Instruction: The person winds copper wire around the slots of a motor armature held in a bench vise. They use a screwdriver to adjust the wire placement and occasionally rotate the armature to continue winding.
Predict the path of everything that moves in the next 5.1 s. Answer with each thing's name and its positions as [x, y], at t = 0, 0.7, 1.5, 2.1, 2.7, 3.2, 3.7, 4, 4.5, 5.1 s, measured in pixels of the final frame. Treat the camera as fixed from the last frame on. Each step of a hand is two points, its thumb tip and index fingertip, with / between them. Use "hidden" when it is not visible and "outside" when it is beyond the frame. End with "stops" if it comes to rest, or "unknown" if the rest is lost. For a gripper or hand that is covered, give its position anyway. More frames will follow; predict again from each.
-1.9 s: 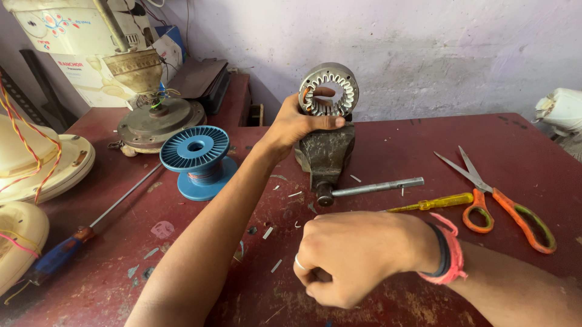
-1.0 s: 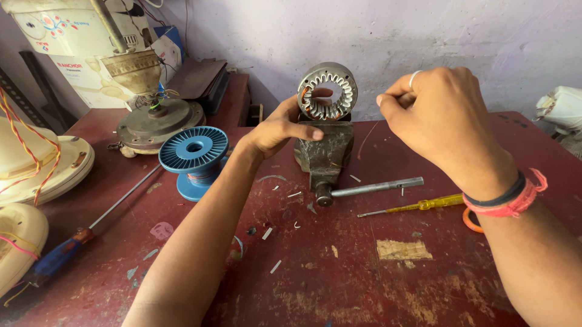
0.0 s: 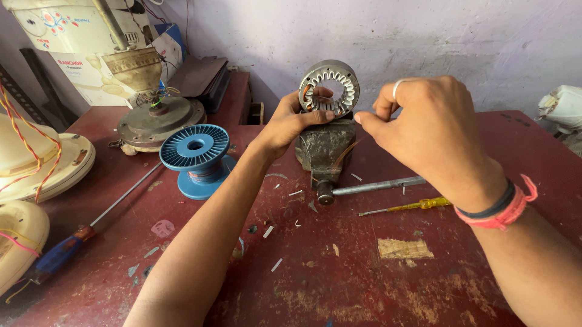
thin copper wire: [348, 148] [352, 146] [350, 150] [330, 150] [324, 155] [323, 156] [328, 149] [330, 157] [331, 154] [335, 152]
left hand: [331, 116]/[331, 96] [333, 101]/[330, 95] [321, 109]/[317, 85] [328, 101]/[321, 81] [323, 98]/[319, 79] [328, 100]/[318, 88] [328, 109]/[321, 100] [327, 107]/[323, 99] [324, 119]/[328, 102] [324, 120]/[333, 99]
right hand: [360, 116]/[381, 115] [368, 138]/[369, 137] [366, 132]/[360, 125] [337, 132]/[333, 116] [329, 133]/[329, 116] [330, 134]/[330, 120] [341, 126]/[338, 119] [343, 122]/[336, 118] [345, 118]/[334, 120] [346, 116]/[335, 118]

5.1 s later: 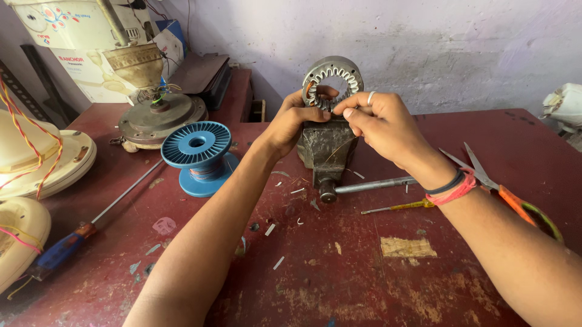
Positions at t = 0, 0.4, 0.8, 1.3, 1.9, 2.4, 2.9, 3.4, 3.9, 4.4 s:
thin copper wire: [336, 148] [346, 145] [340, 150] [342, 154] [346, 156] [350, 158] [352, 158] [343, 164] [325, 219] [320, 199]
left hand: [325, 116]/[335, 95] [334, 117]/[337, 95] [333, 118]/[335, 96] [333, 119]/[335, 100] [332, 111]/[331, 99] [331, 115]/[333, 100] [331, 115]/[335, 103] [329, 113]/[333, 100] [330, 118]/[332, 101] [332, 112]/[329, 84]
right hand: [347, 112]/[336, 114] [356, 103]/[346, 101] [352, 108]/[352, 102] [351, 115]/[354, 103] [350, 122]/[350, 125] [350, 127]/[351, 132] [355, 127]/[357, 129] [346, 159]/[347, 163] [337, 234]/[331, 228] [358, 93]/[366, 60]

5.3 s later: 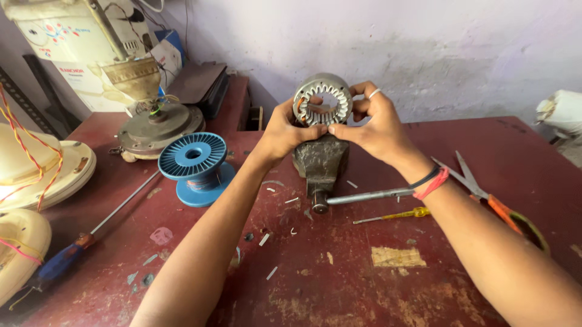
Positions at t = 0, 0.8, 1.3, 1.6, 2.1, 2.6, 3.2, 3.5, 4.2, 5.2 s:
thin copper wire: [306, 173] [306, 173] [306, 173] [306, 173] [306, 173] [306, 173] [306, 163] [304, 178] [298, 204] [299, 176]
right hand: [333, 128]/[344, 97] [334, 124]/[339, 100] [333, 125]/[340, 95] [334, 125]/[342, 92] [333, 124]/[340, 93] [333, 123]/[341, 92] [326, 170]/[309, 155] [306, 188]/[318, 191] outside [308, 184]/[309, 188]

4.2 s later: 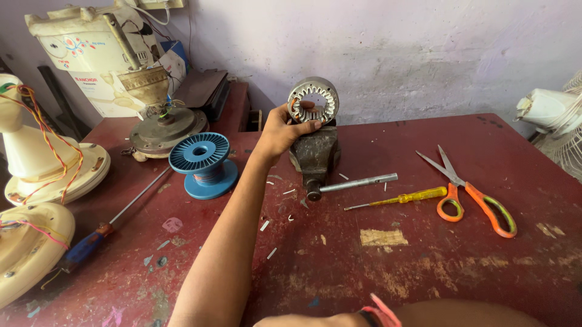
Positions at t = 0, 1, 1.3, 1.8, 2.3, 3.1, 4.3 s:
thin copper wire: [296, 195] [295, 172] [288, 197] [298, 195] [343, 134] [328, 138] [329, 147]
left hand: [320, 125]/[315, 108] [318, 124]/[314, 107] [319, 125]/[314, 107] [323, 131]/[314, 107] [305, 134]/[302, 96] [310, 138]/[310, 133] [318, 124]/[312, 127]
right hand: outside [303, 174]/[304, 178] [291, 225]/[294, 225] [307, 199]/[306, 201] [342, 111]/[338, 102] [340, 129]/[346, 124] [331, 121]/[333, 118]

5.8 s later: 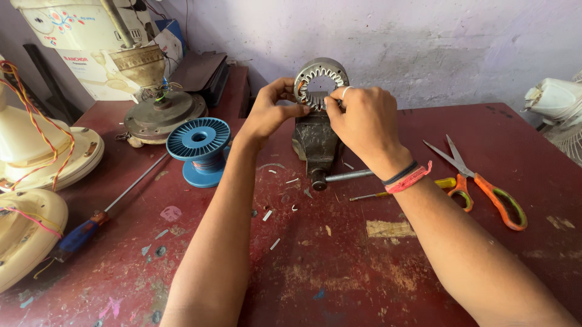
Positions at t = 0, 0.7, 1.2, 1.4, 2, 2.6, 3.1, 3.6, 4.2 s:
thin copper wire: [338, 145] [341, 140] [341, 137] [340, 137] [339, 142] [337, 147] [338, 155] [337, 159] [336, 162]
left hand: [308, 111]/[306, 88] [321, 106]/[314, 88] [314, 102]/[314, 80] [317, 101]/[314, 79] [322, 97]/[321, 82] [321, 93]/[315, 88] [317, 100]/[320, 79] [323, 115]/[323, 95] [324, 115]/[327, 99]
right hand: [327, 98]/[331, 101] [328, 93]/[336, 102] [337, 87]/[338, 87] [336, 87]/[338, 89] [333, 90]/[324, 84] [331, 113]/[332, 105] [333, 106]/[339, 106] [337, 110]/[343, 108] [332, 107]/[337, 104]

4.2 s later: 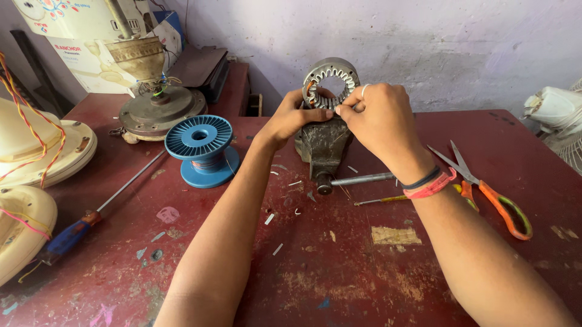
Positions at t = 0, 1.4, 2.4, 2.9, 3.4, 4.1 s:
thin copper wire: [338, 163] [332, 227] [316, 173] stops
left hand: [330, 116]/[333, 100] [328, 116]/[330, 101] [328, 115]/[326, 93] [328, 121]/[326, 104] [328, 133]/[327, 112] [329, 140]/[327, 117]
right hand: [340, 108]/[344, 106] [320, 200]/[324, 198] [338, 111]/[339, 82] [337, 119]/[347, 87] [336, 126]/[347, 102] [345, 129]/[364, 114]

